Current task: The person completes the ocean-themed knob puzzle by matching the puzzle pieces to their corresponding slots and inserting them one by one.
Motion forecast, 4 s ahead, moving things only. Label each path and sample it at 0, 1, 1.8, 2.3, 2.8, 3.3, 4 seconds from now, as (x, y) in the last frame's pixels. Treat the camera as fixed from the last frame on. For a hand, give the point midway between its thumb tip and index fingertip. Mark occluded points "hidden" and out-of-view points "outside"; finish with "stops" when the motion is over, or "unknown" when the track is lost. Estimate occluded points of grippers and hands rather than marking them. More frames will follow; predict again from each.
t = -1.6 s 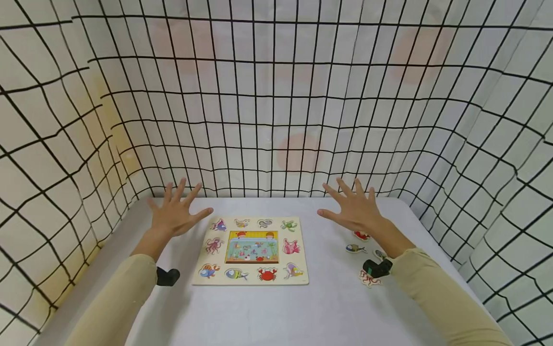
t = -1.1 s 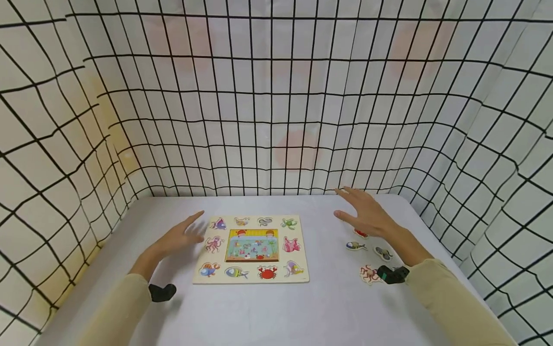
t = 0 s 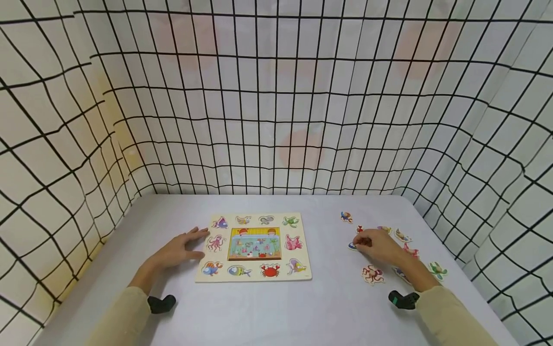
blue and yellow striped fish puzzle piece: (355, 246) (329, 236) (285, 239) (257, 253) (237, 270) stops
right hand: (358, 245) (331, 235) (289, 241) (262, 254) (245, 268) (239, 272) (244, 269)

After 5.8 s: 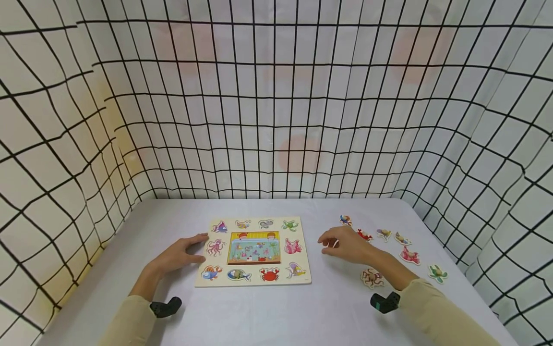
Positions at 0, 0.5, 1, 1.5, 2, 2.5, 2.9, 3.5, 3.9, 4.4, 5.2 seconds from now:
red octopus puzzle piece: (372, 278) (372, 278) (372, 278) (372, 277) (370, 277) (356, 262) (348, 257) (332, 246) (321, 241) (303, 238) (279, 238)
right hand: (324, 247) (338, 250) (359, 261) (371, 272) (369, 274) (357, 260) (350, 255) (335, 246) (324, 240) (307, 237) (283, 237)

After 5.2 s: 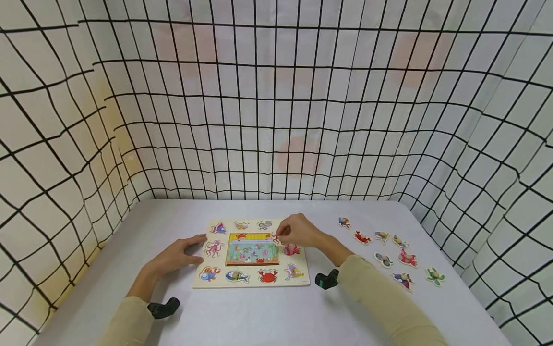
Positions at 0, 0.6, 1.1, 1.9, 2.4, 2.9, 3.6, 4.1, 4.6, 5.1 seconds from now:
red octopus puzzle piece: (277, 239) (243, 242) (219, 241) (212, 249) stops
right hand: (281, 238) (249, 240) (223, 241) (215, 249) (215, 248) (229, 241) (252, 234) (268, 229) (289, 231) (318, 232)

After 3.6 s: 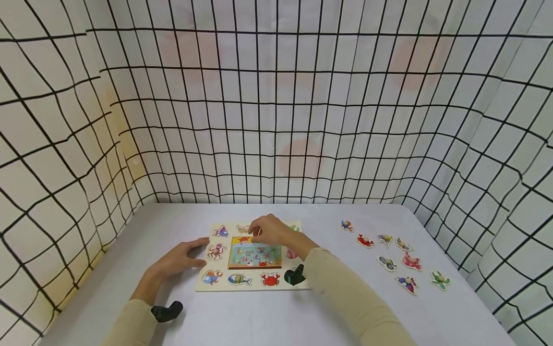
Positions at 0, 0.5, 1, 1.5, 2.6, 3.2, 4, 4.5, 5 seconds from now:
purple angelfish puzzle piece: (407, 284) (407, 284) (407, 284) (407, 284) (407, 284) (407, 284) (407, 285) (399, 266) (371, 254)
right hand: (254, 237) (270, 232) (291, 234) (320, 235) (366, 243) (397, 267) (406, 282) (398, 263) (373, 252)

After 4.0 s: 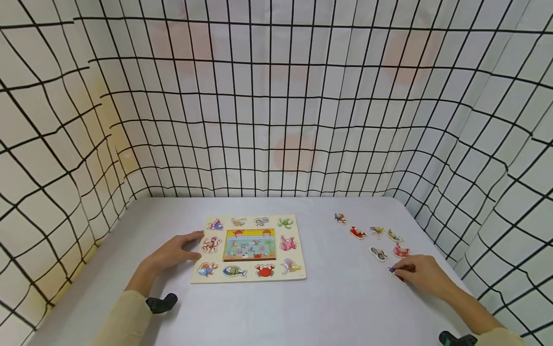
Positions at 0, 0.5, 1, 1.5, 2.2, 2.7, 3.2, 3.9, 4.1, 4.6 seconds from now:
purple angelfish puzzle piece: (397, 273) (390, 256) (363, 244) (348, 240) (327, 233) (319, 232) (310, 229) (292, 226) (286, 224) (274, 219)
right hand: (397, 271) (389, 253) (365, 243) (350, 239) (329, 232) (320, 230) (311, 228) (292, 225) (287, 222) (278, 219)

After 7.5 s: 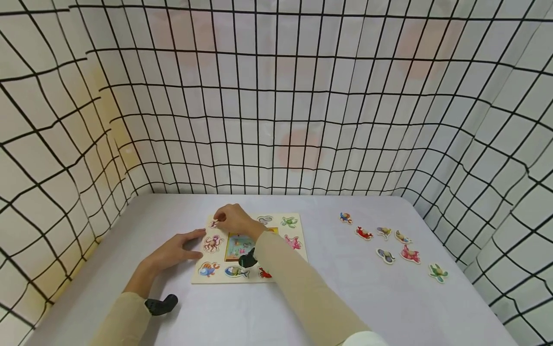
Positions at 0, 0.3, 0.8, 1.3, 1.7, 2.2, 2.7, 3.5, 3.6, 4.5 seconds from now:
right hand: (220, 221) (224, 217) (236, 210) (252, 208) (267, 205) (289, 203) (314, 207) (367, 226) (375, 229) (427, 255)

